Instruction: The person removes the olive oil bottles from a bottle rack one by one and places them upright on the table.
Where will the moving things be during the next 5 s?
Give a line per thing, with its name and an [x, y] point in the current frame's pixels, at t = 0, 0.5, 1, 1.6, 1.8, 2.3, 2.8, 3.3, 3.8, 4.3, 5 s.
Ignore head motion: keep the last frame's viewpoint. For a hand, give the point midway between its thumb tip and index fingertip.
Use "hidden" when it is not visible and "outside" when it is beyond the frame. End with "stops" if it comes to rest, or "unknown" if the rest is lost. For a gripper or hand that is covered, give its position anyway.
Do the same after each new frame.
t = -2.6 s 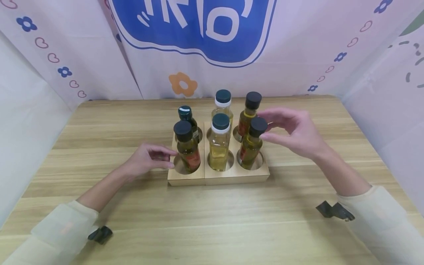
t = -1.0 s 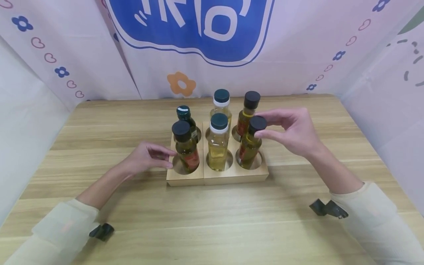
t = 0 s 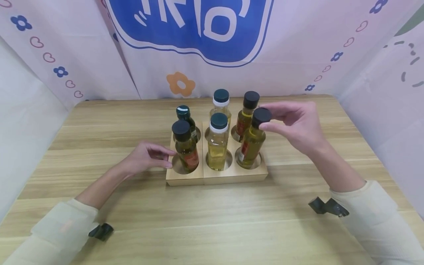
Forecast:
olive oil bottle with black cap and red label: [253, 139] [256, 136] [257, 133] [265, 130] [268, 129] [278, 125] [287, 118] [289, 112] [289, 108] stops
right hand: [254, 119] [258, 112] [259, 107] [270, 100] [275, 97] [287, 93] [298, 86] [300, 79] [298, 77] [296, 78] [294, 78]

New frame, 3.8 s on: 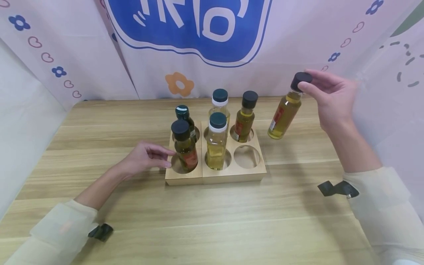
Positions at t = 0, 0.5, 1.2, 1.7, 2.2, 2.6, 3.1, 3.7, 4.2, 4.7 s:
olive oil bottle with black cap and red label: [287, 107] [287, 106] [285, 104] [284, 102] [284, 101] [286, 99] stops
right hand: [295, 77] [294, 78] [292, 78] [291, 76] [290, 75] [292, 74] [293, 74] [293, 76] [294, 73] [298, 63]

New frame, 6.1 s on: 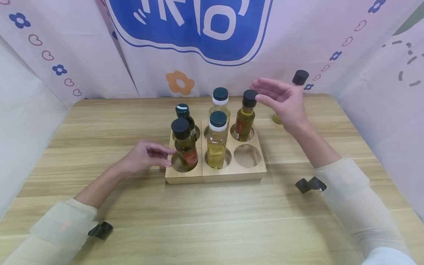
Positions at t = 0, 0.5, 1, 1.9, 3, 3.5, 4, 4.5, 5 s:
olive oil bottle with black cap and red label: [246, 116] [246, 116] [246, 116] [246, 116] [246, 114] [248, 112] [249, 110] [251, 108] [254, 105]
right hand: [250, 89] [242, 96] [238, 98] [239, 97] [240, 91] [242, 87] [244, 84] [247, 79] [251, 75]

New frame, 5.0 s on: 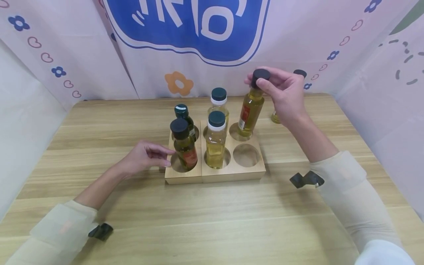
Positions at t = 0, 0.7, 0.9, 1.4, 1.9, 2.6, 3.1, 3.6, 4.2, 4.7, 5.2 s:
olive oil bottle with black cap and red label: [252, 105] [256, 101] [256, 100] [259, 97] [262, 94] [265, 90] [266, 88] [264, 92] [259, 96] stops
right hand: [248, 75] [254, 70] [255, 68] [257, 66] [261, 63] [265, 60] [265, 60] [261, 65] [256, 70] stops

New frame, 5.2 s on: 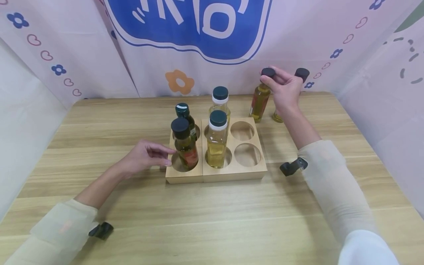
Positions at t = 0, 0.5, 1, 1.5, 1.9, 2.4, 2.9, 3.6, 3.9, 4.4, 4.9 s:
right hand: [259, 71] [259, 71] [258, 72] [258, 72] [260, 71] [266, 65] [265, 61] [251, 74] [243, 80] [234, 94] [222, 108]

